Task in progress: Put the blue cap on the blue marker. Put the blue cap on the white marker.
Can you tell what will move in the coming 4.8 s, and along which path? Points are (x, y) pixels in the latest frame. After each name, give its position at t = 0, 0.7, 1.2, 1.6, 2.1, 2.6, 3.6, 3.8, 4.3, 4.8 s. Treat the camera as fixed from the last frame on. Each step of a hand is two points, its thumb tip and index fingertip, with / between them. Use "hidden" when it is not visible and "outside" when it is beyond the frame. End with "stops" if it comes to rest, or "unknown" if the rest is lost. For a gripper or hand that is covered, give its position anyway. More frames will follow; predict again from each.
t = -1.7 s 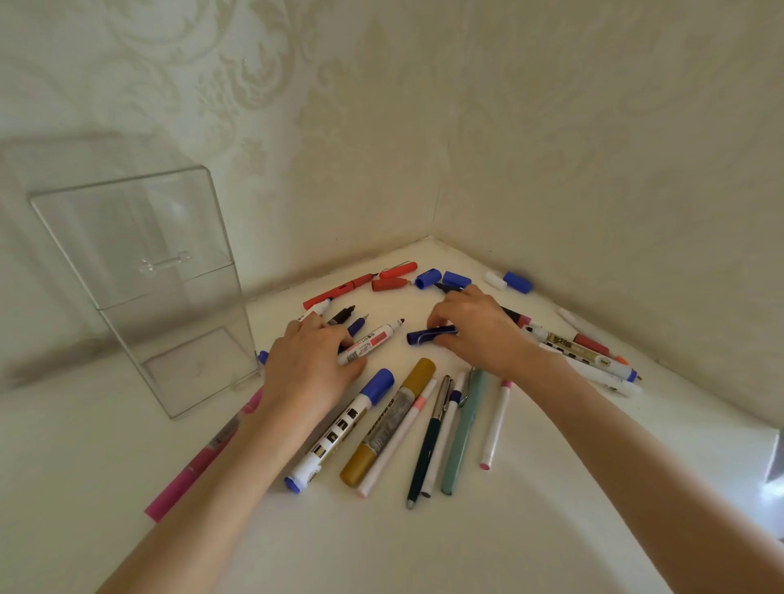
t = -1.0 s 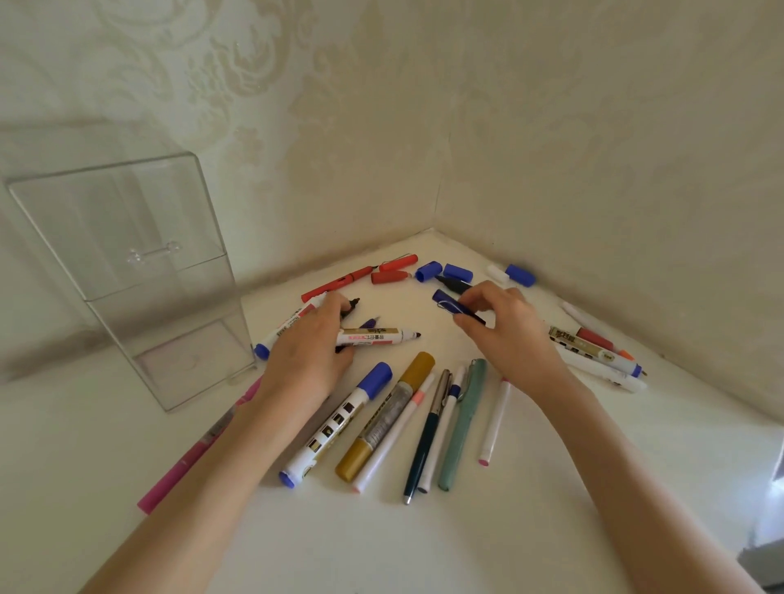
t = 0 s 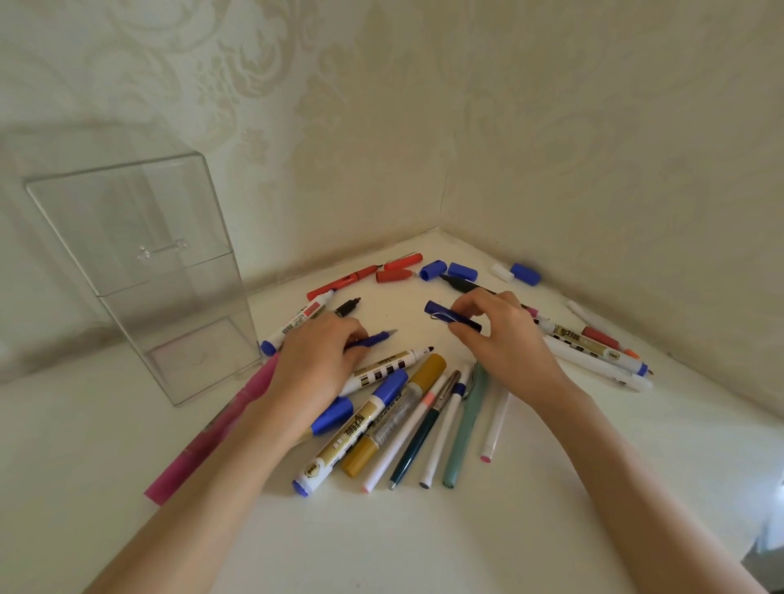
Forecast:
dark blue pen cap with clip: (448, 316) (445, 316) (445, 311) (514, 366) (527, 433) stops
dark blue fountain pen: (364, 342) (387, 334) (394, 327) (451, 386) (473, 485) stops
white whiteboard marker: (382, 369) (382, 369) (382, 369) (382, 369) (392, 363) (389, 317) (405, 314) (409, 328) (408, 338) (399, 349)
blue marker cap: (462, 272) (462, 272) (462, 272) (462, 272) (462, 272) (462, 272) (475, 304) (464, 307) (458, 319) (451, 325)
left hand: (370, 336)/(372, 323) (401, 335)/(408, 299) (399, 336)/(395, 324) (409, 344)/(412, 340) (389, 356)/(383, 340) (378, 323)/(378, 311) (396, 324)/(402, 308) (406, 335)/(413, 317) (417, 351)/(430, 319) (416, 361)/(430, 335)
right hand: (447, 319)/(444, 304) (444, 316)/(432, 301) (440, 317)/(443, 298) (524, 296)/(522, 285) (462, 420)/(457, 408) (492, 258)/(486, 263) (489, 300)/(476, 293) (477, 301)/(473, 294) (460, 319)/(454, 296) (453, 323)/(444, 303)

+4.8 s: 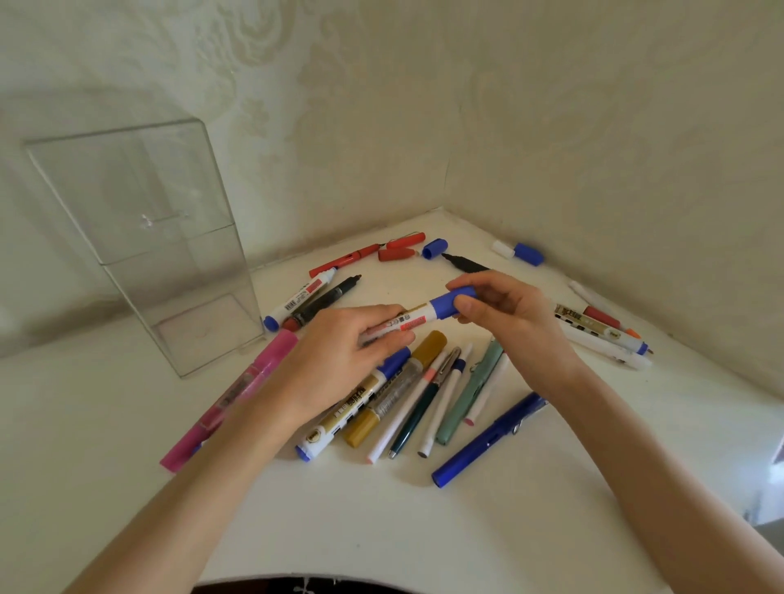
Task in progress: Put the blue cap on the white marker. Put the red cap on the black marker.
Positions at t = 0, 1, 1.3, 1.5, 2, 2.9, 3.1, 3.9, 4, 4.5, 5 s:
white whiteboard marker: (401, 323) (430, 391) stops
blue marker cap: (452, 301) (455, 339) stops
black marker with red end: (318, 305) (340, 289) (353, 267) (346, 264) (334, 243) (364, 290) (364, 288) (368, 289) (372, 291) (372, 286) (354, 334)
red marker cap: (396, 254) (396, 254) (396, 254) (396, 254) (394, 264) (441, 269) (460, 259) (436, 272) (430, 279) (419, 273) (392, 318)
white whiteboard marker: (300, 299) (300, 299) (300, 299) (300, 299) (300, 299) (300, 299) (300, 299) (300, 299) (300, 299) (300, 299) (310, 286)
left hand: (417, 335)/(431, 309) (339, 288)/(336, 279) (348, 276)/(362, 268) (338, 270)/(353, 258) (335, 255)/(345, 249) (384, 297)/(387, 282) (383, 295)/(388, 280) (388, 295)/(395, 278) (394, 299)/(400, 281) (394, 288)/(402, 273) (375, 307)/(364, 289)
right hand: (455, 299)/(446, 279) (452, 285)/(443, 283) (458, 265)/(446, 266) (434, 248)/(426, 249) (394, 261)/(397, 254) (445, 270)/(437, 254) (463, 260)/(457, 243) (440, 278)/(432, 255) (434, 281)/(426, 259) (427, 272)/(414, 253) (435, 264)/(424, 258)

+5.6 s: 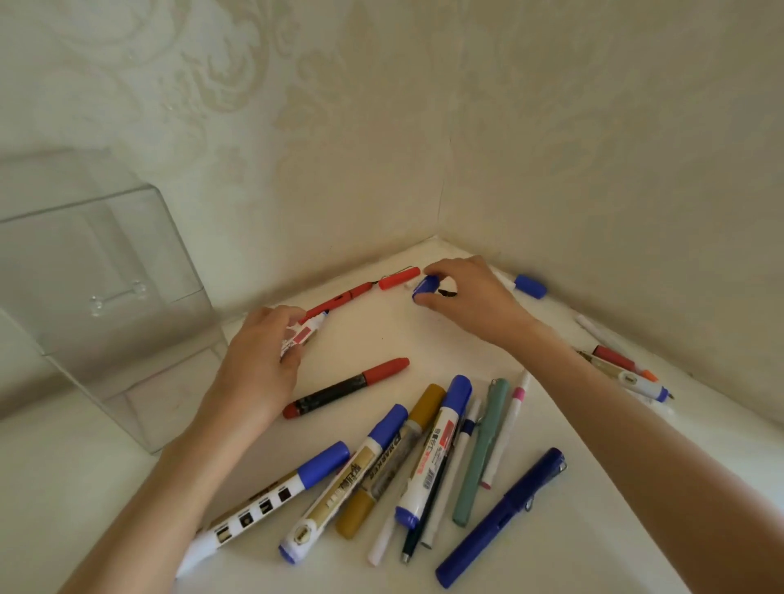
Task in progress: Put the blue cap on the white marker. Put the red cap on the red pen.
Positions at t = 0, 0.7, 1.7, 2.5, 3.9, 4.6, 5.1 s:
white whiteboard marker: (300, 334) (380, 354) (392, 360) (356, 418) stops
blue marker cap: (425, 287) (469, 307) (449, 330) (405, 384) stops
red fountain pen: (337, 300) (337, 300) (337, 300) (344, 297) (386, 327) (380, 348) (310, 339)
red pen cap with clip: (399, 277) (399, 277) (399, 277) (399, 277) (459, 303) (446, 340) (353, 325)
left hand: (299, 339)/(304, 303) (395, 331)/(410, 321) (419, 355)/(416, 344) (330, 294)/(328, 274) (376, 340)/(385, 332) (386, 356)/(393, 340) (319, 336)/(317, 330)
right hand: (417, 293)/(421, 272) (477, 290)/(455, 303) (430, 334)/(424, 326) (410, 293)/(398, 288) (459, 317)/(448, 299) (430, 348)/(425, 328) (487, 323)/(472, 313)

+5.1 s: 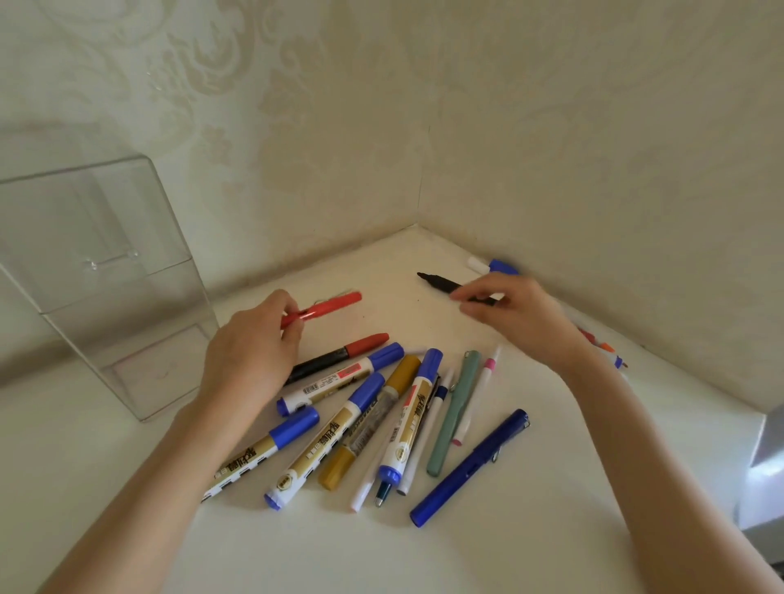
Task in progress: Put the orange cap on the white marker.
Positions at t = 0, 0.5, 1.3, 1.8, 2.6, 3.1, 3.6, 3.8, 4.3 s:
red fountain pen: (294, 318) (304, 333) (275, 345) stops
red pen cap with clip: (336, 303) (337, 316) stops
thin white pen with orange band: (571, 318) (571, 318) (571, 318) (534, 326) (485, 309) (412, 298) (409, 306) stops
small white pen cap: hidden hidden hidden hidden hidden (495, 273) (481, 287) (471, 307) (466, 295)
left hand: (303, 311)/(301, 306) (314, 323)/(306, 306) (534, 312)/(542, 304) (526, 324)/(492, 333) (436, 329)/(432, 290) (385, 317)/(398, 294) (380, 325)/(393, 306) (383, 326)/(395, 307) (387, 324)/(398, 316)
right hand: (461, 299)/(447, 290) (402, 344)/(404, 341) (616, 301)/(609, 300) (560, 323)/(552, 322) (487, 312)/(487, 306) (489, 278)/(488, 267) (474, 291)/(466, 276) (456, 314)/(444, 298) (446, 303)/(451, 292)

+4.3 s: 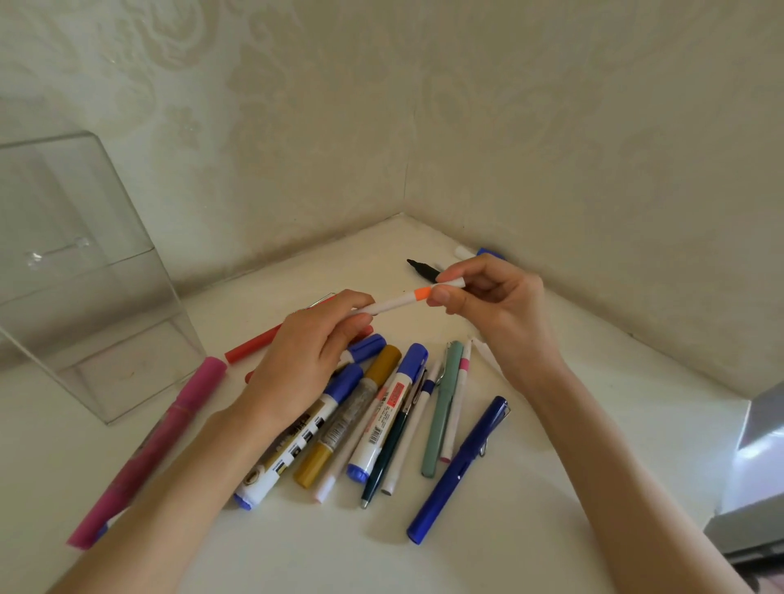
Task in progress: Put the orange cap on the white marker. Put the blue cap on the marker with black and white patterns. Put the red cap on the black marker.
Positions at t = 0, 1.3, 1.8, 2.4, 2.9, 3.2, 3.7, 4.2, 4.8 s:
white marker with black and white pattern: hidden (374, 326) (350, 322) (352, 321) (352, 327) (358, 327) (338, 314) (318, 330) (285, 337)
blue marker cap: (490, 254) (490, 254) (488, 264) (426, 279) (402, 294) (395, 284) (371, 293) (355, 313) (352, 309)
black marker with red end: (428, 272) (428, 272) (428, 272) (428, 272) (428, 272) (428, 272) (428, 272) (424, 258) (316, 284)
left hand: (369, 316)/(381, 307) (374, 313)/(399, 318) (360, 308)/(373, 315) (373, 326)/(377, 314) (372, 332)/(376, 333) (360, 324)/(381, 351) (329, 313)/(331, 288) (339, 313)/(344, 292) (331, 294)/(340, 285)
right hand: (430, 293)/(435, 282) (377, 334)/(368, 346) (492, 268)/(492, 264) (435, 273)/(439, 264) (406, 295)/(406, 276) (395, 282)/(397, 257) (480, 283)/(480, 274) (440, 280)/(442, 283) (506, 296)/(519, 300)

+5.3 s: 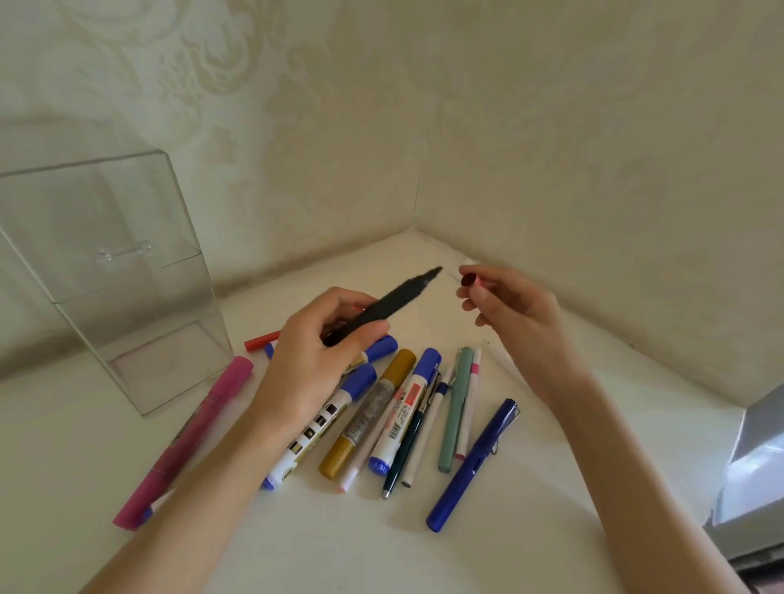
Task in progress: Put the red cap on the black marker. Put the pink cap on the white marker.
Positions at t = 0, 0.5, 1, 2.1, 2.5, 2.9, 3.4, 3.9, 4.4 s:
black marker with red end: (380, 310) (391, 336) (391, 343) (337, 331) (275, 355) stops
red marker cap: (472, 282) (468, 318) (457, 326) (377, 324) (390, 323) stops
thin white pen with pink band: (472, 293) (472, 293) (472, 293) (482, 291) (412, 331) (395, 315) (391, 322) (394, 313) (392, 315)
small white pen cap: hidden hidden hidden hidden hidden hidden (505, 332) (468, 287) (459, 292)
left hand: (387, 327)/(384, 304) (398, 347)/(404, 322) (402, 352)/(406, 337) (334, 329)/(321, 313) (393, 342)/(390, 312) (382, 331)/(379, 322) (381, 337)/(379, 329) (390, 331)/(389, 318) (386, 329)/(388, 317)
right hand: (470, 292)/(457, 270) (454, 327)/(449, 301) (443, 336)/(439, 314) (502, 299)/(508, 300) (429, 331)/(427, 326) (523, 351)/(523, 350) (508, 330)/(500, 329) (464, 294)/(468, 275) (464, 300)/(454, 279)

